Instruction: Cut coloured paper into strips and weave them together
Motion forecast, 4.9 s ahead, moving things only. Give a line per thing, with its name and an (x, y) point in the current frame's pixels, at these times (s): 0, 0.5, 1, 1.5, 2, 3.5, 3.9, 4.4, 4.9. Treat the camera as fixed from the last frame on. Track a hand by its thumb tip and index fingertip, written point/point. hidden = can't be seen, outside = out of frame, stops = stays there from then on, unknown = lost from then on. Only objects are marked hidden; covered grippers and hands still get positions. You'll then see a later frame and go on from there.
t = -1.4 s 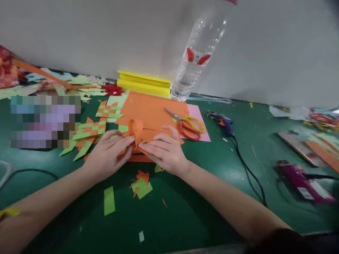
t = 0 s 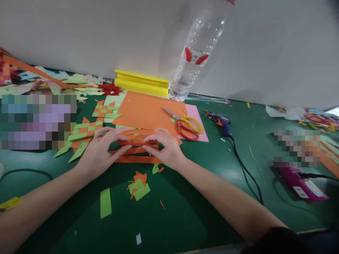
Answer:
orange paper strip: (137, 143) (138, 141) (138, 141) (137, 135) (138, 135) (145, 127) stops
orange paper strip: (138, 159) (138, 159) (138, 159) (138, 159) (138, 159) (144, 160) (146, 161) (142, 145) (147, 132)
left hand: (130, 146)/(130, 129) (127, 142)/(126, 142) (127, 142)/(126, 142) (124, 138)/(123, 140) (121, 135)/(120, 139) (137, 161)/(138, 157) (136, 159)/(138, 158) (130, 148)/(134, 148) (128, 143)/(133, 141)
right hand: (144, 146)/(144, 145) (145, 143)/(150, 141) (145, 143)/(150, 143) (148, 139)/(150, 138) (151, 136)/(153, 135) (162, 127)/(160, 127) (162, 127)/(160, 127) (151, 139)/(151, 137) (166, 123)/(167, 123)

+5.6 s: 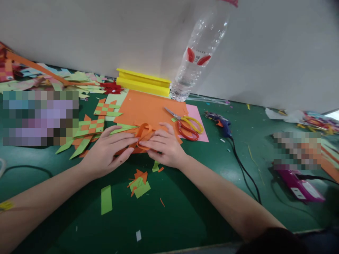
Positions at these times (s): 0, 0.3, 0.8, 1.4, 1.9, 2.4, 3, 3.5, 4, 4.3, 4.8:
orange paper strip: (144, 131) (144, 133) (143, 140) (141, 139) (142, 139) (142, 139) (141, 139) (140, 138) (141, 136) stops
left hand: (130, 148)/(141, 141) (132, 145)/(140, 141) (129, 143)/(137, 142) (131, 143)/(135, 134) (132, 142)/(134, 139) (131, 141)/(134, 139) (130, 141)/(135, 139) (128, 139)/(132, 136) (127, 138)/(130, 138) (126, 137)/(130, 138) (125, 134)/(127, 138)
right hand: (147, 148)/(138, 146) (143, 154)/(136, 148) (145, 147)/(143, 131) (152, 136)/(152, 135) (152, 136)/(152, 136) (152, 136)/(152, 136) (149, 140)/(151, 135) (149, 139)/(150, 142) (152, 135)/(151, 138) (152, 135)/(152, 137) (154, 132)/(155, 134)

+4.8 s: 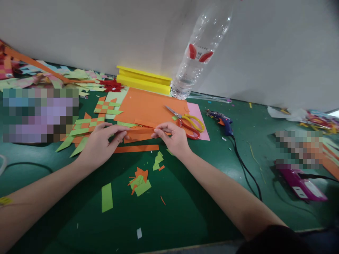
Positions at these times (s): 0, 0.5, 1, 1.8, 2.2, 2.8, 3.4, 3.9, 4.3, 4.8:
orange paper strip: (136, 148) (136, 148) (141, 148) (141, 147) (140, 147) (143, 145) (146, 131) (139, 129) (144, 133) (142, 134)
left hand: (125, 132)/(127, 136) (123, 131)/(127, 126) (137, 150)/(136, 146) (135, 148)/(134, 148) (136, 150)/(134, 147) (133, 147)/(135, 146) (131, 143)/(129, 146) (131, 141)/(129, 143) (133, 145)/(136, 145) (131, 144)/(133, 143)
right hand: (155, 130)/(156, 132) (159, 125)/(160, 126) (168, 121)/(162, 126) (149, 147)/(155, 154) (148, 147)/(153, 154) (146, 147)/(144, 143) (164, 124)/(168, 122) (151, 144)/(148, 142) (144, 152)/(136, 148) (145, 145)/(151, 145)

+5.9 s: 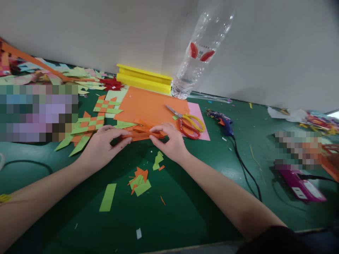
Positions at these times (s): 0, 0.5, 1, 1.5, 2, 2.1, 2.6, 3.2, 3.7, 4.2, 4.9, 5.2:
orange paper strip: (141, 135) (141, 134) (141, 134) (140, 134) (141, 133) (141, 133) (140, 132) (140, 131) (140, 132) (140, 132) (140, 142) (143, 151)
left hand: (130, 139)/(131, 139) (130, 138)/(129, 143) (130, 138)/(130, 142) (130, 137)/(130, 141) (127, 135)/(126, 138) (126, 135)/(126, 139) (125, 133)/(125, 137) (124, 131)/(125, 135) (123, 131)/(125, 133) (123, 131)/(125, 131) (122, 138)/(127, 138) (128, 145)/(134, 149)
right hand: (151, 136)/(150, 134) (150, 139)/(149, 135) (150, 140)/(151, 140) (151, 137)/(151, 138) (155, 133)/(156, 133) (155, 133)/(157, 133) (154, 130)/(155, 131) (157, 128)/(154, 128) (157, 128)/(155, 127) (156, 127)/(157, 129) (154, 133)/(156, 128) (153, 135)/(154, 130)

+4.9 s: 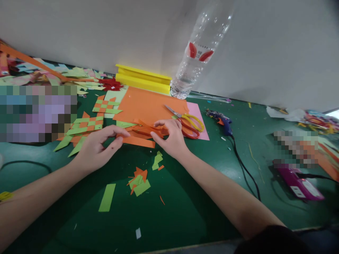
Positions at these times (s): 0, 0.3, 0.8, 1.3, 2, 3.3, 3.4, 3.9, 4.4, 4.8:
orange paper strip: (147, 123) (147, 123) (147, 123) (147, 123) (149, 125) (140, 139) (140, 139) (143, 148) stops
orange paper strip: (148, 129) (147, 130) (138, 131) (139, 138) (141, 154) stops
orange paper strip: (139, 142) (142, 151) (140, 157) stops
left hand: (121, 138)/(126, 138) (127, 145)/(133, 149) (126, 136)/(127, 129) (129, 139)/(129, 136) (130, 144)/(125, 150) (131, 140)/(134, 140) (130, 140)/(133, 140) (130, 143)/(135, 142) (127, 138)/(130, 132) (128, 140)/(129, 129)
right hand: (153, 133)/(155, 128) (152, 135)/(153, 130) (155, 133)/(152, 132) (149, 139)/(144, 140) (158, 132)/(154, 126) (152, 138)/(147, 135) (152, 136)/(148, 133) (158, 131)/(153, 128) (155, 133)/(152, 132) (152, 135)/(152, 131)

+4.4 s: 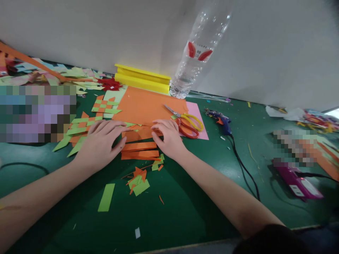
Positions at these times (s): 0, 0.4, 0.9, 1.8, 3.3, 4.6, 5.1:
left hand: (126, 138)/(130, 132) (128, 140)/(129, 129) (127, 141)/(128, 130) (129, 141)/(130, 129) (128, 140)/(130, 131) (126, 139)/(125, 127) (124, 138)/(125, 127)
right hand: (154, 132)/(152, 132) (152, 134)/(151, 130) (151, 134)/(150, 129) (149, 136)/(148, 128) (150, 136)/(149, 121) stops

